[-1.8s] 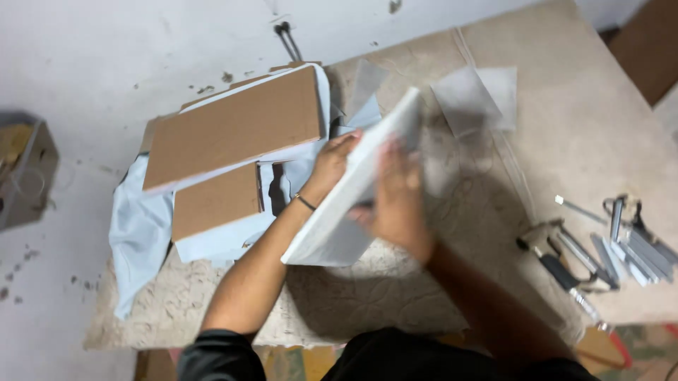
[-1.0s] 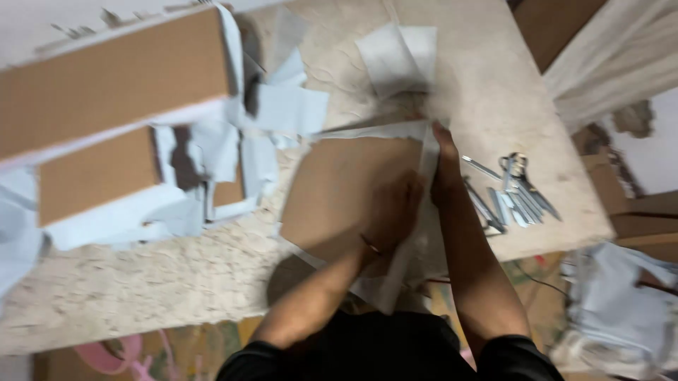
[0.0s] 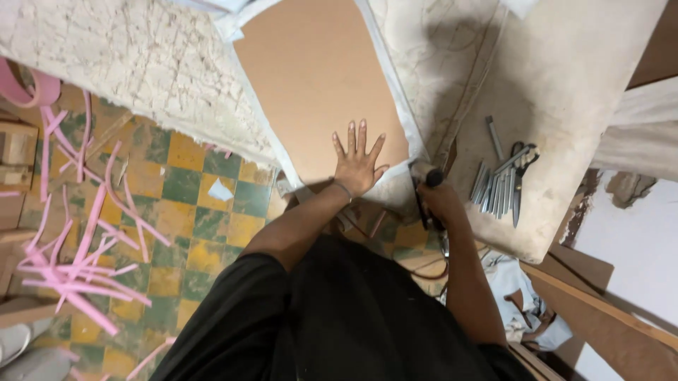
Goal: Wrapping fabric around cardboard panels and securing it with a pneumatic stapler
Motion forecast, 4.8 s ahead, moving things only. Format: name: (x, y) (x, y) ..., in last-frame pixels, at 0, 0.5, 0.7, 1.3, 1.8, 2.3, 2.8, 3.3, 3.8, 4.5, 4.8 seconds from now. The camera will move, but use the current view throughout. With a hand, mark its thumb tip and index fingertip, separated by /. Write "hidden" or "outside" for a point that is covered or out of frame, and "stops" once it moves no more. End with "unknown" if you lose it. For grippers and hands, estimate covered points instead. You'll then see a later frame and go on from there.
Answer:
large cardboard panel wrapped in white fabric: (318, 90) (321, 79) (325, 87) outside outside (342, 63) (312, 61) (310, 56) (318, 61) (320, 71) (385, 82)
pneumatic stapler: (427, 190) (393, 212) (402, 214) (506, 239) (506, 239) (506, 239) (439, 154) (367, 175) (338, 198) (438, 153) (454, 151)
left hand: (388, 168)/(383, 137) (387, 163)/(383, 133) (379, 175)/(373, 139) outside outside (396, 148)/(388, 153) (356, 163)/(346, 151) (353, 147)/(344, 115) (347, 137)/(343, 114) (340, 190)/(360, 175) (352, 151)/(363, 140)
right hand: (418, 190)/(424, 200) (374, 206)/(383, 226) (398, 216)/(402, 216) (421, 92)/(479, 55) (144, 65)/outside (403, 123)/(403, 113) (419, 147)/(465, 138) (370, 180)/(379, 190) (340, 203)/(351, 208) (427, 154)/(453, 148) (412, 145)/(423, 138)

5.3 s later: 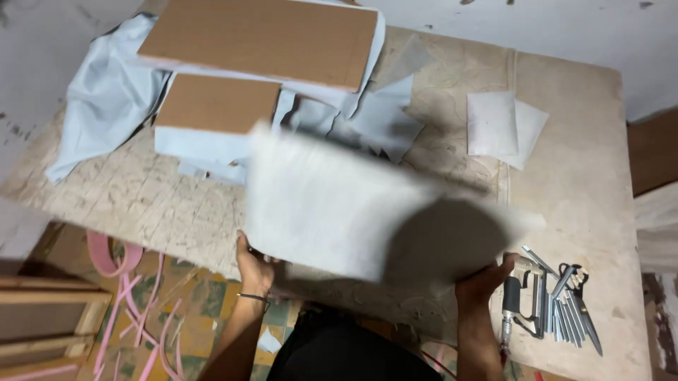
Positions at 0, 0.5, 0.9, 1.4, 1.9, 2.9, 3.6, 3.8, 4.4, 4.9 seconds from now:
large cardboard panel wrapped in white fabric: (376, 212) (326, 258) (323, 252) (360, 268) (321, 259) (343, 222) (349, 224) (346, 228) (359, 222) (390, 198)
pneumatic stapler: (521, 296) (521, 296) (521, 296) (521, 296) (521, 296) (521, 296) (450, 291) (438, 300) (461, 322) outside
left hand: (251, 240)/(253, 225) (246, 304)/(242, 304) (418, 284)/(407, 285) (363, 252)/(349, 257) (326, 185)/(335, 197) (411, 300)/(409, 298) (417, 286)/(407, 261) (416, 289)/(407, 263) (396, 311)/(385, 286) (378, 222)/(372, 205)
right hand: (506, 248)/(481, 232) (416, 319)/(409, 306) (407, 355)/(399, 337) (421, 281)/(427, 225) (322, 299)/(355, 206) (439, 286)/(446, 293) (453, 310)/(455, 311) (441, 322)/(445, 328) (449, 324)/(459, 320) (418, 272)/(436, 259)

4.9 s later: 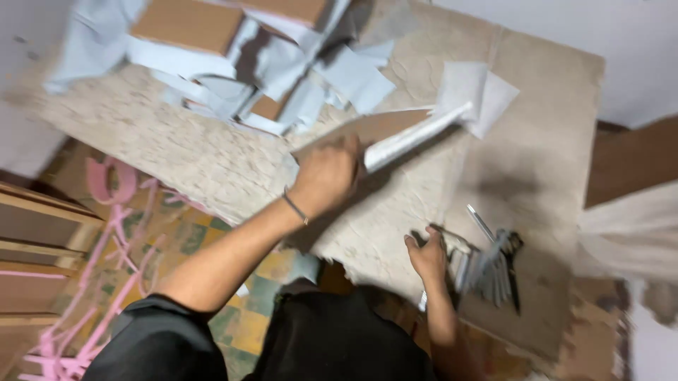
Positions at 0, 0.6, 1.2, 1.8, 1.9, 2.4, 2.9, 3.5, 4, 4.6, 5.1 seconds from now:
large cardboard panel wrapped in white fabric: (376, 148) (399, 106) (402, 122) (376, 199) (377, 194) (381, 195) (381, 195) (401, 230) (404, 246) (412, 199) (527, 133)
pneumatic stapler: (453, 259) (453, 259) (453, 259) (463, 277) (455, 284) (420, 279) (397, 299) (484, 266) stops
left hand: (363, 169)/(360, 155) (364, 91)/(373, 94) (374, 109)/(378, 115) (407, 268)/(401, 262) (403, 261)/(398, 242) (401, 255)/(398, 230) (401, 254)/(398, 231) (321, 181)/(316, 165) (304, 136)/(315, 139) (325, 150)/(329, 158) (443, 185)/(441, 161)
right hand: (410, 236)/(430, 227) (293, 196)/(326, 145) (301, 227)/(309, 193) (456, 289)/(467, 274) (450, 290)/(451, 289) (404, 277)/(419, 284) (385, 295)/(395, 311) (417, 283)/(426, 292) (509, 269)/(501, 251) (489, 253)/(472, 253) (478, 216)/(475, 215)

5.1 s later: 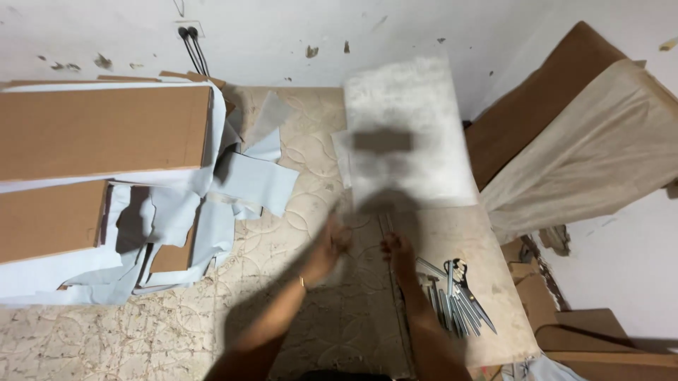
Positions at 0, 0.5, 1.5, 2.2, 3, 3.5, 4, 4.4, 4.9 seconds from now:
pneumatic stapler: (432, 296) (432, 296) (432, 296) (432, 296) (432, 296) (432, 296) (432, 296) (432, 296) (392, 286)
small cardboard panel with light blue fabric: (51, 220) (51, 220) outside (240, 297) (267, 319) (252, 318) (250, 311) (250, 314) (264, 312)
left hand: (344, 236)/(331, 209) (247, 317)/(248, 312) (91, 306)/(107, 308) (205, 305)/(204, 296) (230, 327)/(230, 316) (296, 312)/(288, 292) (317, 327)/(311, 308) (325, 329)/(319, 315) (327, 305)/(322, 302)
right hand: (390, 236)/(388, 233) (314, 301)/(314, 301) (19, 268)/(40, 265) (293, 281)/(302, 267) (316, 319)/(328, 314) (317, 314)/(325, 320) (322, 310)/(327, 322) (329, 317)/(343, 333) (384, 306)/(395, 277)

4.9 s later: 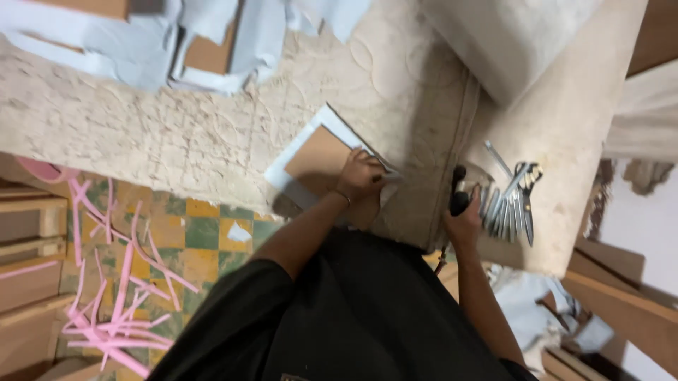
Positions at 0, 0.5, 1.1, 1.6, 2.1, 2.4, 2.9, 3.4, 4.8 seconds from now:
pneumatic stapler: (464, 196) (407, 207) (446, 194) (446, 194) (456, 190) (455, 226) (403, 226) (467, 210) (467, 210)
small cardboard panel with light blue fabric: (328, 167) (332, 170) (329, 166) (348, 178) (351, 182) (355, 178) (347, 174) (361, 189) (381, 181)
left hand: (388, 185)/(384, 180) (388, 184)/(386, 181) (379, 196)/(375, 179) (391, 214)/(405, 204) (387, 220)/(383, 217) (385, 222)/(383, 218) (386, 216)/(380, 213) (335, 223)/(331, 194) (419, 222)/(411, 216)
right hand: (450, 212)/(475, 190) (388, 206)/(406, 218) (377, 203)/(394, 189) (401, 221)/(404, 223) (435, 207)/(460, 183) (441, 231)/(454, 224) (404, 240)/(411, 235) (401, 229)/(426, 215) (453, 195)/(450, 204)

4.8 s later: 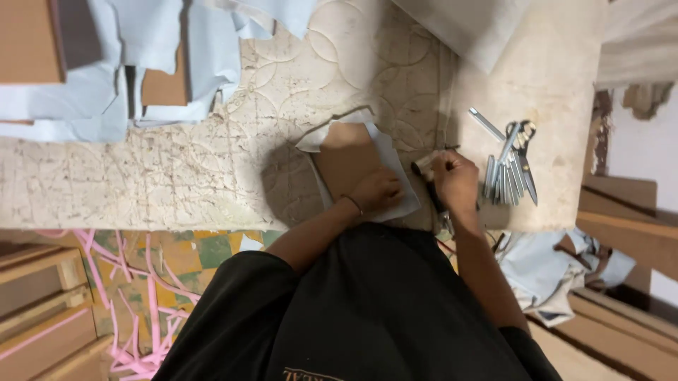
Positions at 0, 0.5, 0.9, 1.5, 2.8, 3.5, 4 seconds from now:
pneumatic stapler: (434, 180) (434, 180) (434, 180) (434, 180) (434, 180) (434, 180) (456, 198)
small cardboard panel with light blue fabric: (355, 167) (361, 177) (361, 172) (351, 162) (328, 170) (347, 160) (352, 154)
left hand: (403, 197)/(394, 194) (391, 180)/(394, 170) (411, 220)/(417, 198) (407, 193)/(402, 186) (367, 180)/(355, 154) (385, 198)/(396, 193) (375, 199)/(373, 193)
right hand: (425, 163)/(426, 172) (410, 231)/(413, 222) (411, 208)/(420, 227) (410, 196)/(422, 194) (376, 193)/(395, 175) (389, 203)/(398, 209) (433, 203)/(450, 186)

